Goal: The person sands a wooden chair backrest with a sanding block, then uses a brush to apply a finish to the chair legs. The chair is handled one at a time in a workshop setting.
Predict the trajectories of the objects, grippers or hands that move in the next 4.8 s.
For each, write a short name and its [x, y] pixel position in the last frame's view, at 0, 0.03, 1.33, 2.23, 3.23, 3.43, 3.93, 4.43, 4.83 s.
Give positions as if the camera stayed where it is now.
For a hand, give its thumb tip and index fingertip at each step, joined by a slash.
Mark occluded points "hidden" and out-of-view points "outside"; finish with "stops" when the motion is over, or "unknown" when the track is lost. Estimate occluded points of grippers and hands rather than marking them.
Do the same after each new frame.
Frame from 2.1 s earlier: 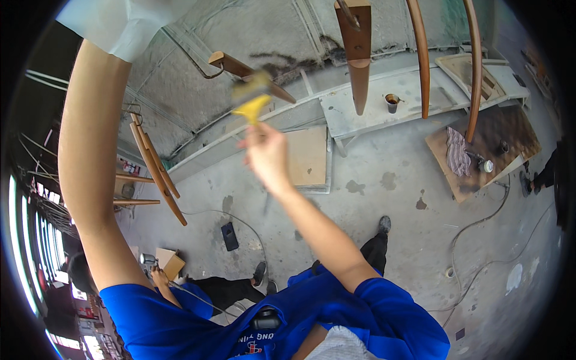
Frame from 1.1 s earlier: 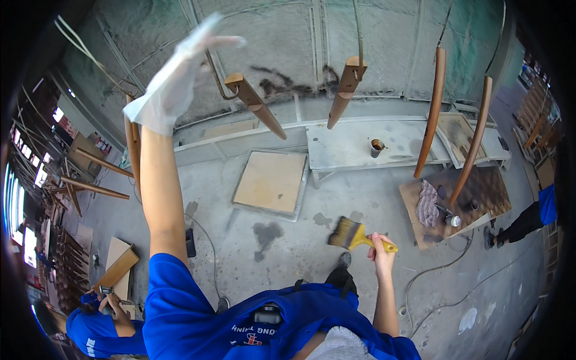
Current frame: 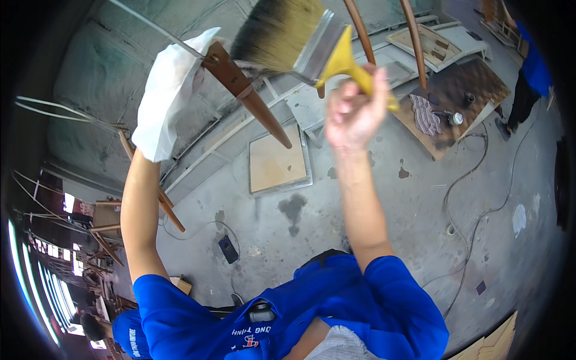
yellow-handled paintbrush: [335, 56] [332, 62] hidden [313, 199] [342, 89] [343, 109] [350, 129] [320, 15] [333, 152]
brown wooden chair leg: [248, 94] [251, 93] [315, 87] [293, 84] [237, 101] [215, 110] [224, 94] stops
brown wooden chair leg: [276, 49] [276, 49] [276, 49] [276, 49] [276, 49] [276, 49] [240, 46] [282, 30] [291, 34]
left hand: [204, 53]/[217, 38] [205, 50]/[220, 35] outside outside [222, 22]/[226, 36] [208, 35]/[214, 53] [246, 10]/[246, 15] outside outside
right hand: [372, 86]/[352, 88] [367, 90]/[348, 91] [431, 159]/[442, 159] [314, 223]/[311, 217] [351, 123]/[349, 114] [349, 119]/[347, 118] [356, 128]/[354, 129] [345, 37]/[331, 36] [338, 142]/[335, 147]

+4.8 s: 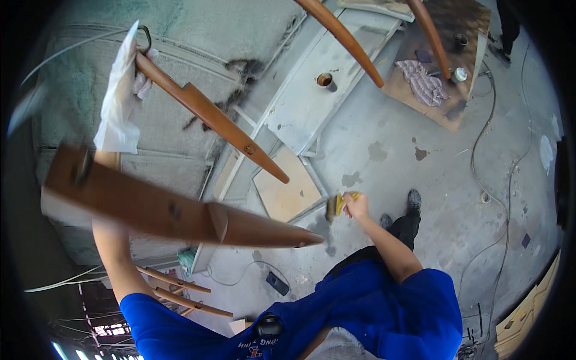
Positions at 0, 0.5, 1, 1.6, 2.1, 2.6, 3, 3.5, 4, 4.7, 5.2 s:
yellow-handled paintbrush: [340, 204] [69, 68] [319, 258] [323, 288] [148, 223] [255, 254] [295, 329] [306, 355] [105, 318] [270, 311] [66, 96]
brown wooden chair leg: [212, 115] [219, 155] [199, 176] [215, 180] [210, 194] [214, 207] [242, 253] [226, 276] [260, 226] [248, 181] [222, 188]
left hand: [131, 45]/[137, 32] [131, 86]/[144, 71] [110, 124]/[129, 122] [114, 132]/[129, 125] [111, 167]/[124, 155] [117, 172]/[123, 152] [126, 210]/[123, 180] [128, 270]/[125, 244] [132, 202]/[144, 187] [125, 168]/[138, 142] [115, 171]/[137, 143]
right hand: [342, 190]/[341, 196] [246, 186]/[145, 161] [325, 269]/[323, 264] [322, 288]/[324, 281] [190, 239]/[182, 243] [299, 285]/[290, 281] [312, 338]/[316, 330] outside [111, 327]/[108, 311] [282, 323]/[285, 310] [89, 100]/[86, 97]

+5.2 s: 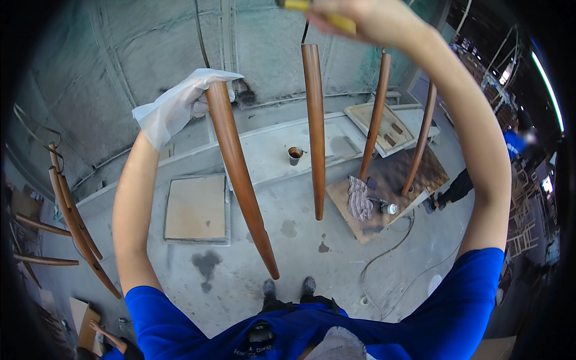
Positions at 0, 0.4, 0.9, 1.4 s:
yellow-handled paintbrush: [311, 9] [296, 96] [276, 160] [293, 222]
brown wooden chair leg: [239, 175] [233, 164] [199, 164] [188, 172]
left hand: [206, 74]/[228, 79] [208, 69]/[216, 80] [182, 41]/[186, 53] [170, 34]/[161, 54]
right hand: [313, 41]/[309, 33] [312, 113]/[321, 108] [284, 143]/[284, 137] [292, 254]/[289, 247]

